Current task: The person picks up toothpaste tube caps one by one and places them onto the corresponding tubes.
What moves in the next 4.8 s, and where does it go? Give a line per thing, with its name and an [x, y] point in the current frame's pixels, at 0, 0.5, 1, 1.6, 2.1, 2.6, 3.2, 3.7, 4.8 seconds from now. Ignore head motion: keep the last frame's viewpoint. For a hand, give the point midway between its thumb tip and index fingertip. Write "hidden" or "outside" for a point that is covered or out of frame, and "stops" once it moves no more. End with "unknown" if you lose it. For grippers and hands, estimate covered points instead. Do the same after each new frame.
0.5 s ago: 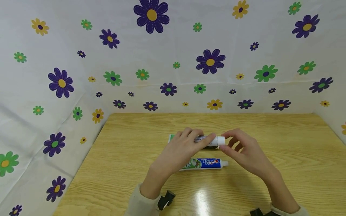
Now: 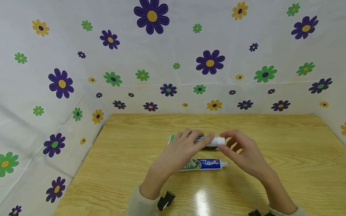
white and green toothpaste tube: [198, 140] [201, 141] [200, 142] [197, 144] [198, 147] [200, 151] [205, 147] [205, 146] [210, 139]
left hand: [198, 140] [195, 136] [195, 138] [192, 142] [191, 146] [190, 149] [196, 147] [195, 145] [188, 142]
right hand: [213, 141] [213, 141] [212, 143] [211, 143] [209, 143] [211, 144] [214, 139] [216, 141] [224, 131]

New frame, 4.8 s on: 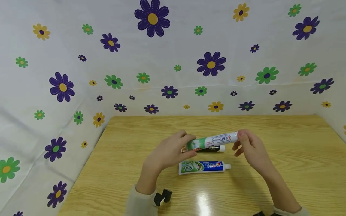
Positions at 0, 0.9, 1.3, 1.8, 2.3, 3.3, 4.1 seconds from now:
white and green toothpaste tube: [212, 141] [211, 135] [208, 132] [206, 128] [204, 127] [204, 131] [203, 132]
left hand: [190, 144] [187, 137] [184, 134] [181, 127] [179, 127] [182, 131] [180, 126]
right hand: [226, 133] [224, 129] [222, 129] [219, 128] [216, 130] stops

